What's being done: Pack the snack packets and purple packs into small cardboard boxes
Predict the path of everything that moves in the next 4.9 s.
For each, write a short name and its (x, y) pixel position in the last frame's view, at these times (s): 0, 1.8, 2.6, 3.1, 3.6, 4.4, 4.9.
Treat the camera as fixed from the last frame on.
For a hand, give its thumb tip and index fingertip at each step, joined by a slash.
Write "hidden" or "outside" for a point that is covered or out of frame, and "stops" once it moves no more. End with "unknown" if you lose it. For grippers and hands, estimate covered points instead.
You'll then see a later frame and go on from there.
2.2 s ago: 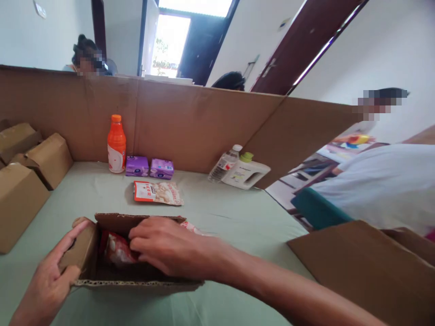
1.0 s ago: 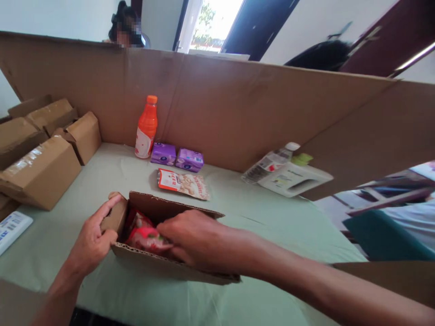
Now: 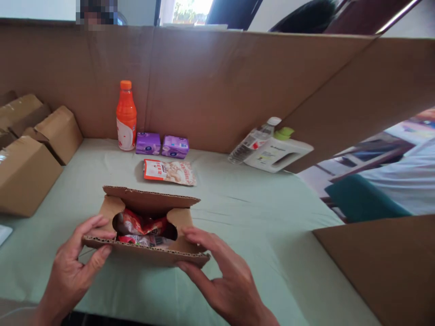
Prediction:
small cardboard box: (146, 228) (84, 150) (76, 140) stops
cardboard box with torn flaps: (384, 267) (384, 267) (384, 267) (384, 267) (401, 267) (173, 223) hidden
orange and beige nut packet: (169, 172) (169, 172) (169, 172) (169, 172) (169, 172) (169, 172) (161, 169)
left hand: (105, 242)/(102, 217) (78, 160)/(61, 157) (95, 173)/(88, 168) (143, 245)/(145, 223) (192, 311)/(195, 272) (132, 247)/(125, 214) unknown

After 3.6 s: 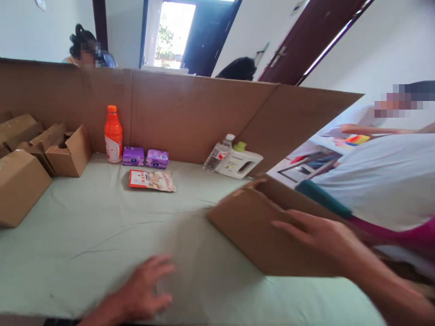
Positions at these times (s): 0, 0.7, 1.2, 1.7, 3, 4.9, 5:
cardboard box with torn flaps: (279, 226) (150, 219) hidden hidden (131, 207) stops
orange and beige nut packet: (152, 181) (152, 181) (146, 179) (150, 182) (205, 213) (201, 235) (201, 235)
left hand: (169, 302)/(173, 268) (116, 246)/(111, 218) unknown
right hand: (267, 215)/(282, 225) (187, 222)/(176, 220) (155, 179)/(154, 173) (163, 190)/(164, 187) (190, 223)/(191, 209) unknown

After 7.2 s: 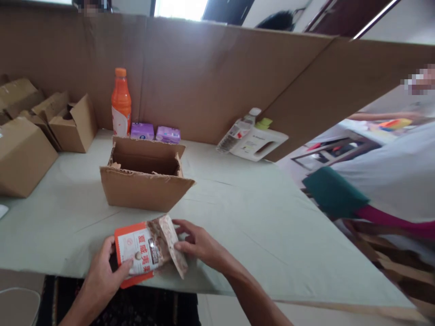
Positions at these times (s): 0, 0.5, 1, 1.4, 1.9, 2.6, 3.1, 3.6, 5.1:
cardboard box with torn flaps: (145, 175) (145, 175) (145, 175) (145, 175) (145, 175) (143, 178) (141, 178) (142, 177) (81, 180)
orange and beige nut packet: (150, 249) (206, 226) (141, 135) (139, 156) (143, 167) (136, 163) stops
left hand: (131, 256)/(125, 243) (124, 220)/(130, 223) (110, 131)/(109, 130) (114, 148)/(116, 150) (124, 150)/(127, 151) (112, 179)/(109, 173) (109, 176)/(106, 160) (112, 177)/(110, 165) (73, 196)/(59, 183)
right hand: (173, 245)/(168, 230) (239, 227)/(236, 236) (161, 139)/(164, 142) (163, 163)/(164, 162) (167, 165)/(165, 164) (177, 181)/(164, 176) (183, 182)/(173, 184) (174, 186)/(168, 184) (116, 175)/(107, 158)

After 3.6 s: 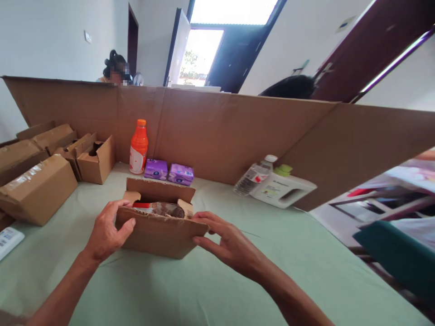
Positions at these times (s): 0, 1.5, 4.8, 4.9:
cardboard box with torn flaps: (160, 221) (102, 215) (53, 196) (57, 195)
left hand: (130, 216)/(129, 203) (91, 229)/(81, 214) (44, 202)/(56, 190) (50, 198)/(64, 189)
right hand: (193, 235)/(186, 230) (132, 211)/(126, 193) (74, 186)/(52, 183) (77, 185)/(60, 184)

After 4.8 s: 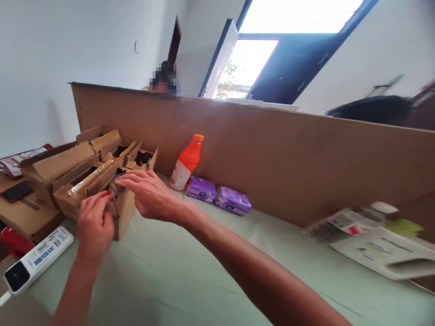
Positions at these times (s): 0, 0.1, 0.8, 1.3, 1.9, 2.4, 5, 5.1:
small cardboard box: (143, 161) (143, 161) (143, 161) (143, 161) (143, 161) (143, 161) (158, 176) (159, 176)
cardboard box with torn flaps: (117, 204) (117, 202) (117, 211) (113, 212) (113, 197) (115, 192) (111, 197) (111, 197)
orange and beige nut packet: (116, 188) (116, 188) (116, 188) (103, 201) (112, 142) (243, 203) (186, 182) (186, 182)
left hand: (104, 207)/(115, 196) (107, 203)/(118, 194) (103, 226)/(105, 221) (104, 240)/(109, 233) (109, 232)/(119, 224) (119, 217)/(124, 211) (161, 205)/(152, 187) (161, 205)/(152, 187)
right hand: (138, 196)/(115, 189) (138, 195)/(119, 190) (129, 207)/(128, 211) (113, 199)/(106, 199) (135, 144)/(140, 149) (233, 196)/(231, 198) unknown

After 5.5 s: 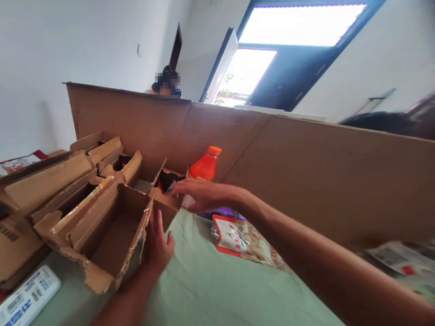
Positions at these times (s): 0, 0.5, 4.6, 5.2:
small cardboard box: (167, 192) (152, 181) (144, 180) (141, 176)
red snack packet: hidden hidden (144, 172) (232, 170)
left hand: (165, 231)/(158, 210) (169, 233)/(172, 214) (167, 209)/(158, 201) (166, 203)/(160, 197)
right hand: (188, 204)/(169, 199) (163, 186)/(159, 190) (147, 169)/(148, 168) (250, 161)/(249, 163)

